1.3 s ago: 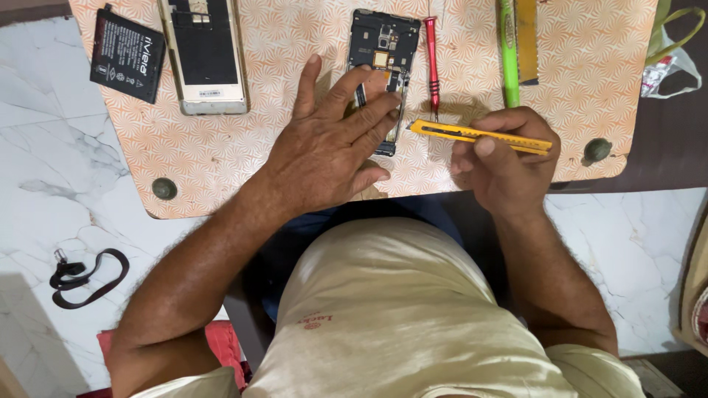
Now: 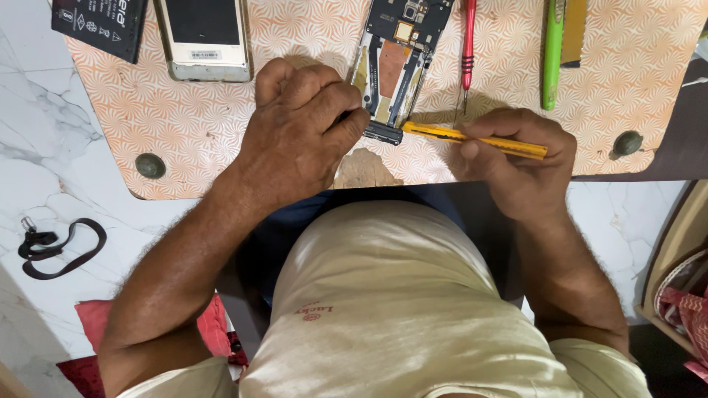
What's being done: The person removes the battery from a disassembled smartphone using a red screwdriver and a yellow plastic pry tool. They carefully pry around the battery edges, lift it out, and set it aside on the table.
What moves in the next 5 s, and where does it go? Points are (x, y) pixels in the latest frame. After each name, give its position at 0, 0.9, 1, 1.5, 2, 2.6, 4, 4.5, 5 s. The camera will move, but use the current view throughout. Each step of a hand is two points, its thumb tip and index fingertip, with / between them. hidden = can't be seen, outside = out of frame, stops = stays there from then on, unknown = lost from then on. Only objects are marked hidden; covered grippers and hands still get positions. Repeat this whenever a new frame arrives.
yellow utility knife: (476, 139) (485, 134) (488, 135) (492, 129) (504, 147) (480, 130) (459, 116) (458, 112) (455, 107)
disassembled smartphone chassis with exposed circuit board: (395, 64) (403, 65) (405, 64) (407, 60) (426, 77) (406, 54) (395, 66) stops
left hand: (347, 133)/(358, 120) (354, 130)/(373, 109) (352, 133)/(376, 111) (348, 135)/(377, 101) (339, 108)/(362, 94) (358, 130)/(330, 124) (360, 138)/(361, 110) (360, 128)/(362, 105) (360, 131)/(359, 106)
right hand: (470, 141)/(472, 130) (487, 137)/(485, 129) (490, 137)/(487, 129) (492, 130)/(490, 124) (503, 147)/(501, 141) (478, 133)/(478, 126) (463, 112)/(455, 105) (462, 102)/(455, 101) (462, 94)/(458, 102)

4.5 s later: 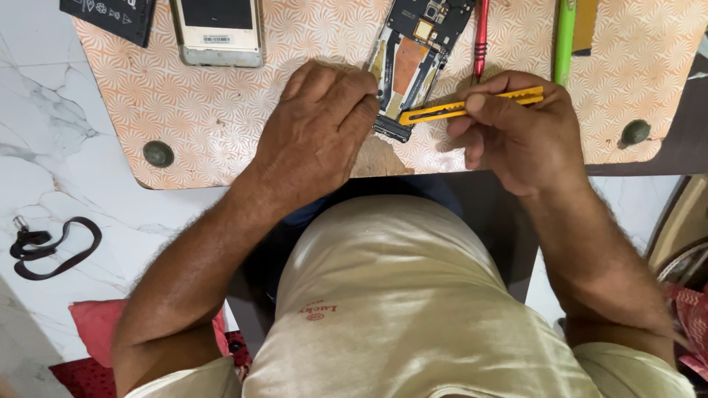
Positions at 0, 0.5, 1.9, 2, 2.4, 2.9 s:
yellow utility knife: (472, 106) (469, 101) (473, 108) (474, 108) (527, 102) (549, 89)
left hand: (374, 122)/(376, 98) (374, 125)/(373, 100) (373, 125)/(374, 100) (374, 123)/(374, 102) (375, 125)/(375, 105) (347, 136)/(357, 79)
right hand: (477, 96)/(470, 94) (477, 88)/(472, 96) (486, 91)/(471, 103) (487, 92)/(475, 99) (532, 96)/(531, 94) (525, 105)/(544, 90)

